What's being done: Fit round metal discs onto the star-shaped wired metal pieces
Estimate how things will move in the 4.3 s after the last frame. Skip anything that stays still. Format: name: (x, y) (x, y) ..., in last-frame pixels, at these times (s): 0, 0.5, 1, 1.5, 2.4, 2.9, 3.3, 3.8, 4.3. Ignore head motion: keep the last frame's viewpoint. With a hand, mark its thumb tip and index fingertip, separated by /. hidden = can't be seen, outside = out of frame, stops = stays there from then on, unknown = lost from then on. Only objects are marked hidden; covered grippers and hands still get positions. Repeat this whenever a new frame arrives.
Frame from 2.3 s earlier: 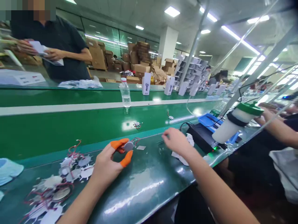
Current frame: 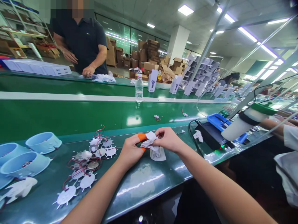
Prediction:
white wiping cloth: (155, 146) (157, 149) (158, 152) (190, 130) (197, 135) stops
star-shaped wired metal piece: hidden hidden hidden (149, 137) (145, 133) (145, 133) (142, 132) (145, 138) (152, 152)
small flat metal blade: (154, 138) (154, 138) (154, 138) (154, 138) (154, 138) (154, 138) (154, 138) (164, 159) (171, 173)
round metal disc: hidden hidden hidden (149, 137) (146, 132) (146, 133) (143, 130) (146, 137) (152, 152)
left hand: (148, 145)/(153, 138) (154, 147)/(154, 138) (154, 146)/(154, 136) (152, 144)/(148, 131) (147, 139)/(143, 128) (148, 139)/(144, 128) (145, 136)/(141, 128) (148, 141)/(146, 134) (152, 156)/(155, 149)
right hand: (149, 145)/(151, 141) (151, 143)/(151, 142) (157, 140)/(155, 142) (196, 131)/(192, 130) (155, 131)/(152, 128) (153, 135)/(151, 130) (159, 136)/(154, 138) (177, 172)/(163, 158) (187, 187)/(179, 174)

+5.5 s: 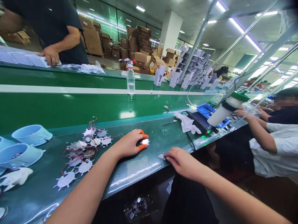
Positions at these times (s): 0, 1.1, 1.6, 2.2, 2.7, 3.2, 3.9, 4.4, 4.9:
star-shaped wired metal piece: (145, 142) hidden (152, 148) (149, 149) (158, 162) (159, 165) (158, 166) (155, 163) (154, 164)
small flat metal blade: (162, 156) (167, 157) (176, 164) (183, 155) (173, 166) (167, 167) (165, 169) (165, 166) (181, 148)
round metal disc: (145, 141) hidden hidden hidden hidden hidden hidden (157, 161) (153, 158)
left hand: (148, 145)/(150, 138) (157, 156)/(157, 148) (167, 174)/(174, 161) (149, 152)/(153, 146) (160, 168)/(162, 161) (161, 168)/(161, 161) (159, 168)/(161, 162) (159, 166)/(156, 157) (154, 165)/(153, 151)
right hand: (168, 158)/(164, 160) (175, 157)/(175, 162) (176, 160)/(171, 167) (185, 154)/(180, 159) (173, 165)/(170, 167) (165, 165)/(165, 168) (164, 168)/(161, 170) (164, 166)/(163, 168) (181, 147)/(177, 148)

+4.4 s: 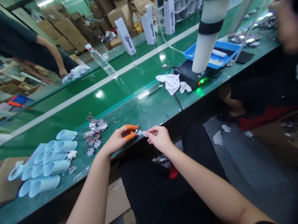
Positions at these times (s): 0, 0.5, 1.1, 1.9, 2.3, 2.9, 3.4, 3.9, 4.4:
star-shaped wired metal piece: (139, 133) (139, 133) (139, 133) (113, 94) (116, 91) stops
star-shaped wired metal piece: hidden hidden hidden hidden hidden (124, 130) (123, 133) (129, 134) (134, 138)
small flat metal blade: (144, 133) (151, 115) (153, 97) (151, 97) (151, 98) (151, 98) (151, 98) (152, 98) (140, 141)
round metal disc: (137, 131) (122, 132) (157, 150) hidden hidden hidden hidden hidden hidden
left hand: (137, 134)/(139, 128) (120, 137)/(123, 126) (155, 158)/(157, 149) (119, 97)/(114, 94) (109, 123)/(113, 116) (120, 133)/(122, 132) (120, 139)/(122, 130) (129, 137)/(132, 132) (133, 141)/(136, 135)
right hand: (145, 133)/(146, 134) (151, 115)/(153, 116) (153, 97)/(156, 98) (152, 98)/(156, 99) (152, 98)/(155, 100) (152, 98)/(155, 99) (152, 98)/(156, 99) (152, 99)/(155, 101) (140, 141)/(142, 142)

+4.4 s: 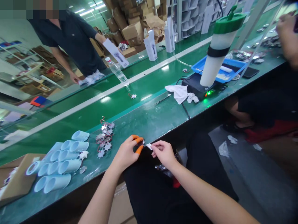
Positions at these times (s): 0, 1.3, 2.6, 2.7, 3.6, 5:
round metal disc: hidden hidden (126, 139) (132, 152) hidden hidden
left hand: (142, 145)/(145, 140) (142, 146)/(145, 140) (125, 140)/(126, 138) (129, 151)/(131, 148) (137, 147)/(137, 140) (141, 147)/(141, 142)

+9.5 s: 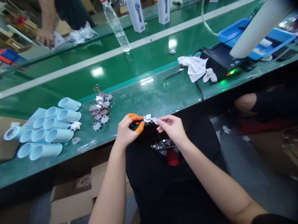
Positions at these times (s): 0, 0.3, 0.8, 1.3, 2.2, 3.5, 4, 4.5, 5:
white wiping cloth: (195, 67) (195, 67) (195, 67) (195, 67) (192, 67) (184, 100) (180, 101) (180, 107) (155, 115)
small flat metal blade: (155, 120) (155, 120) (154, 120) (163, 110) (173, 95) stops
right hand: (156, 120)/(157, 121) (157, 120)/(158, 121) (156, 120)/(157, 121) (166, 107)/(166, 110) (190, 59)/(187, 59) (196, 94)/(198, 89) (198, 94)/(197, 87) (188, 107)/(181, 105) (161, 108)/(155, 107)

